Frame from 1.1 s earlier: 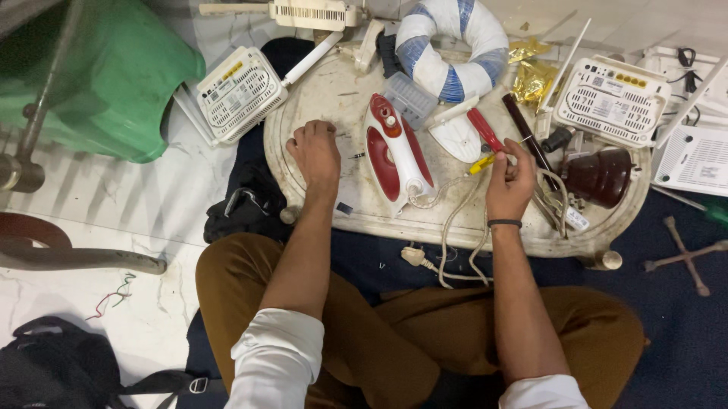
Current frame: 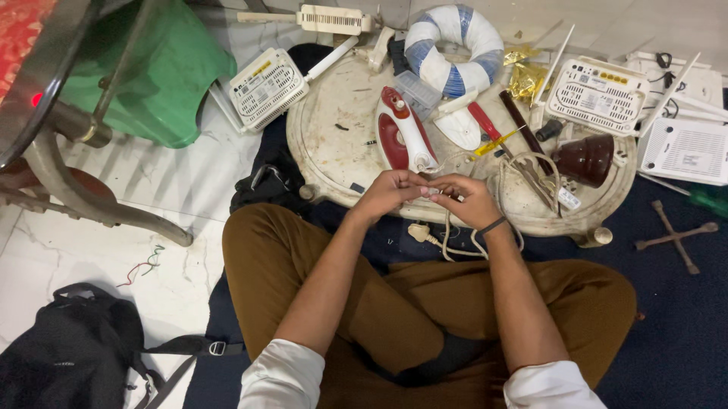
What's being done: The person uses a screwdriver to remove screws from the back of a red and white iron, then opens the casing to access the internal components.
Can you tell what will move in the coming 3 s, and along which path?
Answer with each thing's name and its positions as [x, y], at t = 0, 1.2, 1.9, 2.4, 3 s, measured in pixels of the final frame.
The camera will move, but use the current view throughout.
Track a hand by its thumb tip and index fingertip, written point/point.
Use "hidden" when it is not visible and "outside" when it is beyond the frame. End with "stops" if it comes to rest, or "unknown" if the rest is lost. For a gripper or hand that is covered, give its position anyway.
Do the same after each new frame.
left hand: [426, 191]/[429, 187] [419, 176]/[410, 147] [409, 169]/[412, 143] [404, 161]/[411, 146] [410, 160]/[414, 146]
right hand: [433, 199]/[432, 185] [439, 184]/[435, 178] [436, 176]/[439, 168] [431, 181]/[432, 175] [434, 174]/[436, 169]

